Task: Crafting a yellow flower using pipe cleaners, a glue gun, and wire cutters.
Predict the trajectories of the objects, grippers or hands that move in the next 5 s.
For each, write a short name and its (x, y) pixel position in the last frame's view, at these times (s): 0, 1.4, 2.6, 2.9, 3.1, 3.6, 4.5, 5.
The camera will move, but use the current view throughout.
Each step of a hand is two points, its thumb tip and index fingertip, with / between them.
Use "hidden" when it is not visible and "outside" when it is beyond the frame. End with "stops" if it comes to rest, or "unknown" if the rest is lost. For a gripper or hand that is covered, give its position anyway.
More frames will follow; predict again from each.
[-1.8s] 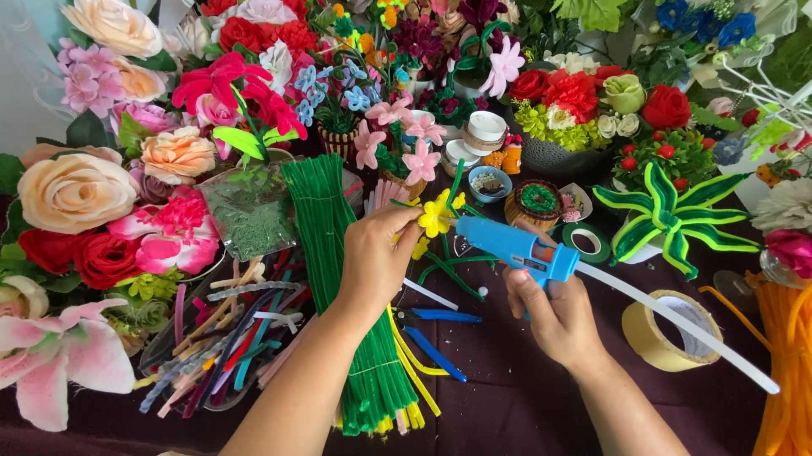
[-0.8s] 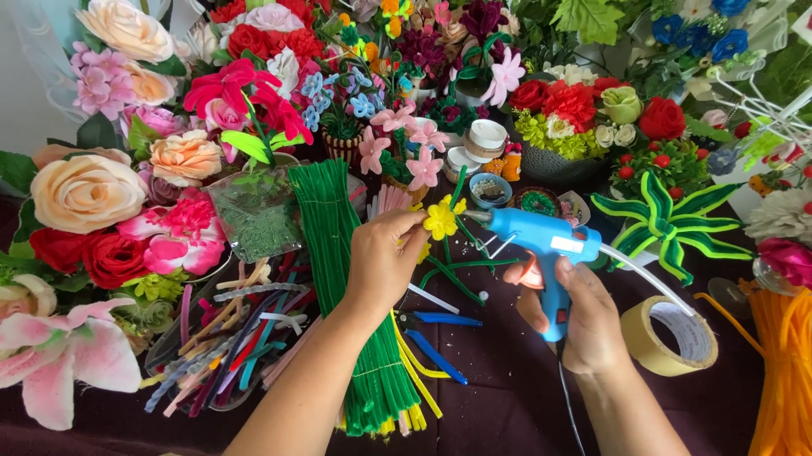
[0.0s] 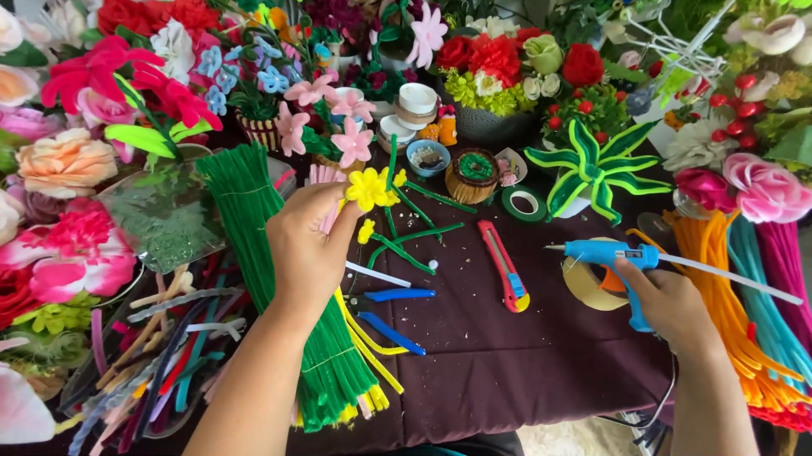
yellow pipe cleaner flower with green stem: (368, 189) (396, 209) (398, 216) (398, 214) (400, 218) (400, 224) (398, 218) (390, 208)
small white bead: (433, 265) hidden hidden (398, 213) hidden hidden (399, 217) (391, 208)
left hand: (358, 200)/(358, 180) (379, 208)/(388, 206) (382, 212)/(395, 208) (382, 214)/(395, 210) (389, 219)/(396, 218) (395, 222)/(400, 229) (386, 213)/(393, 224) (374, 205)/(381, 205)
right hand: (617, 260)/(648, 304) (436, 212)/(429, 209) (412, 206)/(402, 207) (418, 202)/(422, 206) (421, 210)/(408, 213) (418, 212)/(410, 217) (420, 209)/(413, 212) (409, 209)/(400, 206)

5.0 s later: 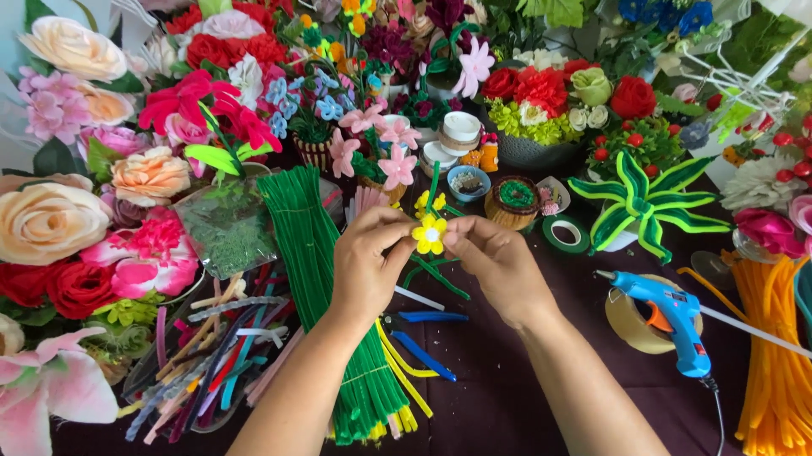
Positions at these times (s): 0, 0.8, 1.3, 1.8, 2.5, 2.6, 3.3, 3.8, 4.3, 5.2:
yellow pipe cleaner flower with green stem: (430, 234) (432, 237) (434, 239) (434, 246) (432, 251) (432, 249) (428, 257) (429, 234) stops
left hand: (415, 231)/(422, 232) (431, 247)/(435, 227) (434, 247)/(436, 231) (436, 251)/(436, 234) (440, 262)/(437, 232) (439, 261)/(436, 231) (434, 267)/(438, 230) (434, 243)/(436, 221) (435, 248)/(436, 230) (435, 248)/(438, 230)
right hand: (448, 237)/(439, 233) (447, 235)/(441, 244) (448, 242)/(442, 245) (447, 235)/(443, 241) (445, 243)/(448, 248) (441, 247)/(445, 246) (440, 253)/(440, 256) (439, 242)/(437, 243) (451, 241)/(447, 249) (444, 238)/(441, 236)

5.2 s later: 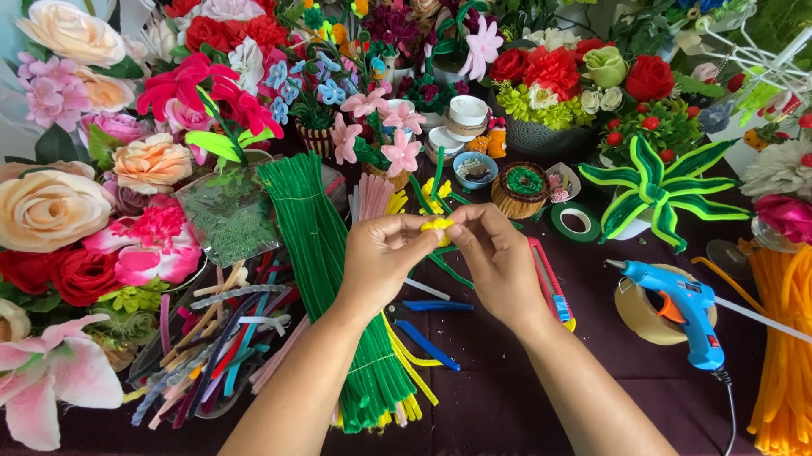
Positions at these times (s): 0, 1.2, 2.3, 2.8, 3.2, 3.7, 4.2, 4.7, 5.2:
yellow pipe cleaner flower with green stem: (436, 225) (444, 239) (442, 224) (438, 219) (441, 223) (443, 223) (445, 222) (458, 233) (461, 249)
small white bead: hidden hidden (442, 225) (437, 219) (440, 222) (443, 226) (449, 232) (456, 240) (463, 248)
left hand: (439, 237)/(442, 218) (442, 243)/(445, 224) (436, 234)/(434, 212) (432, 229)/(431, 207) (445, 233)/(441, 209) (439, 233)/(442, 212) (441, 233)/(444, 224) (450, 238)/(452, 233) (454, 250)/(463, 252)
right hand: (448, 226)/(445, 224) (459, 229)/(453, 237) (460, 225)/(453, 227) (459, 227)/(453, 209) (451, 230)/(448, 233) (454, 225)/(450, 235) (464, 228)/(458, 219) (453, 242)/(451, 220) (443, 292)/(446, 219)

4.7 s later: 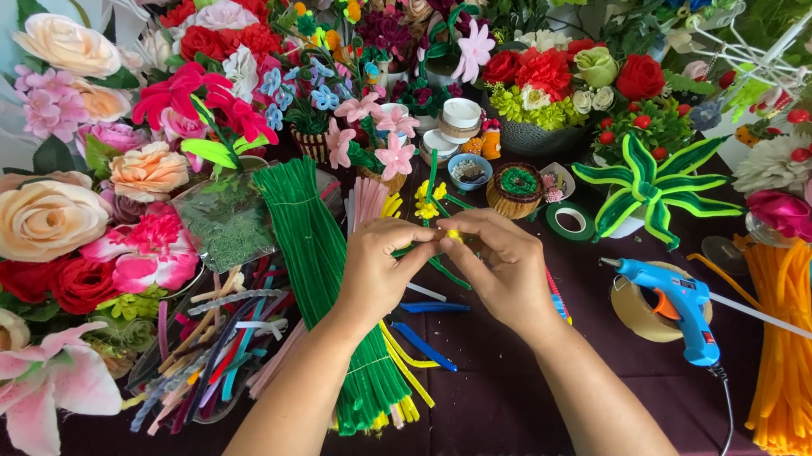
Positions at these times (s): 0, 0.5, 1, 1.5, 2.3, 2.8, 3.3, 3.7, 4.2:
yellow pipe cleaner flower with green stem: (450, 234) (452, 250) (458, 261) (440, 241) (434, 238) (434, 226) (437, 227) (437, 220) (434, 227)
small white bead: (448, 241) (455, 249) (459, 257) (440, 241) (434, 238) (436, 227) (440, 231) (436, 224) (434, 231)
left hand: (442, 239)/(444, 234) (446, 252)/(455, 253) (451, 261)/(457, 263) (437, 246)/(435, 241) (425, 233)/(421, 250) (424, 231)/(429, 217) (435, 242)/(436, 225) (431, 229)/(433, 212) (431, 232)/(436, 217)
right hand: (445, 244)/(443, 222) (436, 293)/(436, 221) (441, 271)/(437, 246) (432, 256)/(424, 253) (440, 241)/(435, 248) (454, 229)/(449, 237) (459, 223)/(449, 232) (439, 231)/(435, 235) (435, 229)/(430, 238)

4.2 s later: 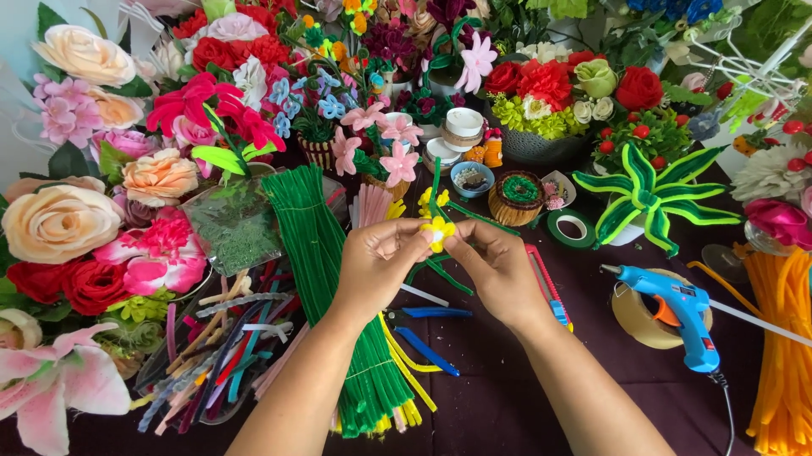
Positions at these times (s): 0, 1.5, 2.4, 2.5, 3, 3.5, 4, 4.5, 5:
yellow pipe cleaner flower with green stem: (438, 232) (440, 221) (438, 228) (436, 229) (440, 231) (449, 239) (439, 232) (414, 211) (399, 200)
small white bead: (438, 236) (440, 221) (440, 229) (441, 230) (445, 234) (450, 239) (441, 232) (413, 209) hidden
left hand: (434, 237)/(439, 222) (449, 250)/(436, 217) (429, 237)/(430, 236) (437, 240)/(433, 238) (435, 241)/(436, 242) (441, 240)/(438, 241) (441, 243)/(442, 240) (422, 221)/(419, 220) (403, 209)/(409, 211)
right hand: (439, 234)/(434, 243) (439, 246)/(425, 231) (443, 242)/(453, 230) (452, 235)/(453, 234) (451, 236)/(449, 234) (488, 216)/(467, 218) (470, 229)/(452, 214) (433, 245)/(408, 249) (417, 254)/(406, 249)

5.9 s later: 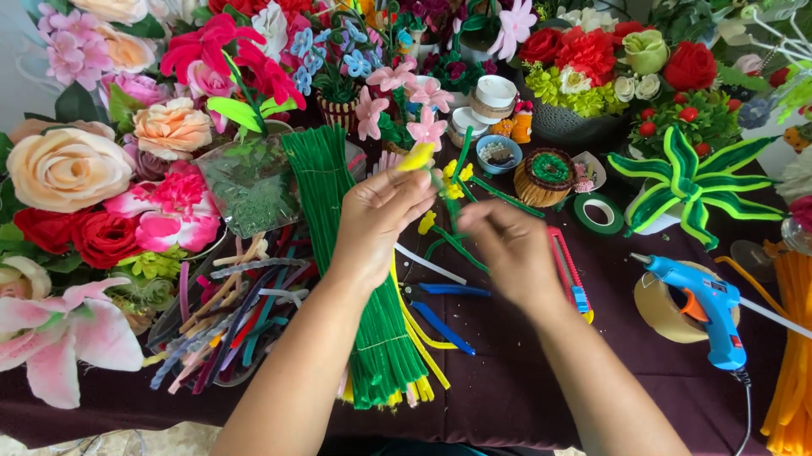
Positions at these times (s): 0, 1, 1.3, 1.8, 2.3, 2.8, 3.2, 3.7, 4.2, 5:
yellow pipe cleaner flower with green stem: (417, 160) (455, 183) (455, 183) (455, 183) (455, 183) (455, 183) (464, 143) (449, 142) stops
long yellow pipe cleaner: hidden (399, 307) (450, 322) (575, 139) (441, 88) (389, 99) (365, 96) (367, 103) (370, 100) (381, 107)
left hand: (428, 182)/(428, 171) (420, 222)/(420, 219) (401, 219)/(407, 223) (444, 194)/(464, 186) (463, 138)/(470, 116) (418, 134)/(421, 108) (394, 126)/(395, 99) (391, 129)/(392, 101) (398, 130)/(398, 103) (407, 132)/(407, 104)
right hand: (461, 220)/(457, 215) (418, 343)/(432, 351) (465, 349)/(519, 338) (553, 229)/(541, 245) (525, 190)/(509, 182) (447, 151)/(448, 141) (531, 135)/(512, 141) (507, 206)/(500, 201) (500, 183)/(501, 166) (457, 213)/(469, 210)

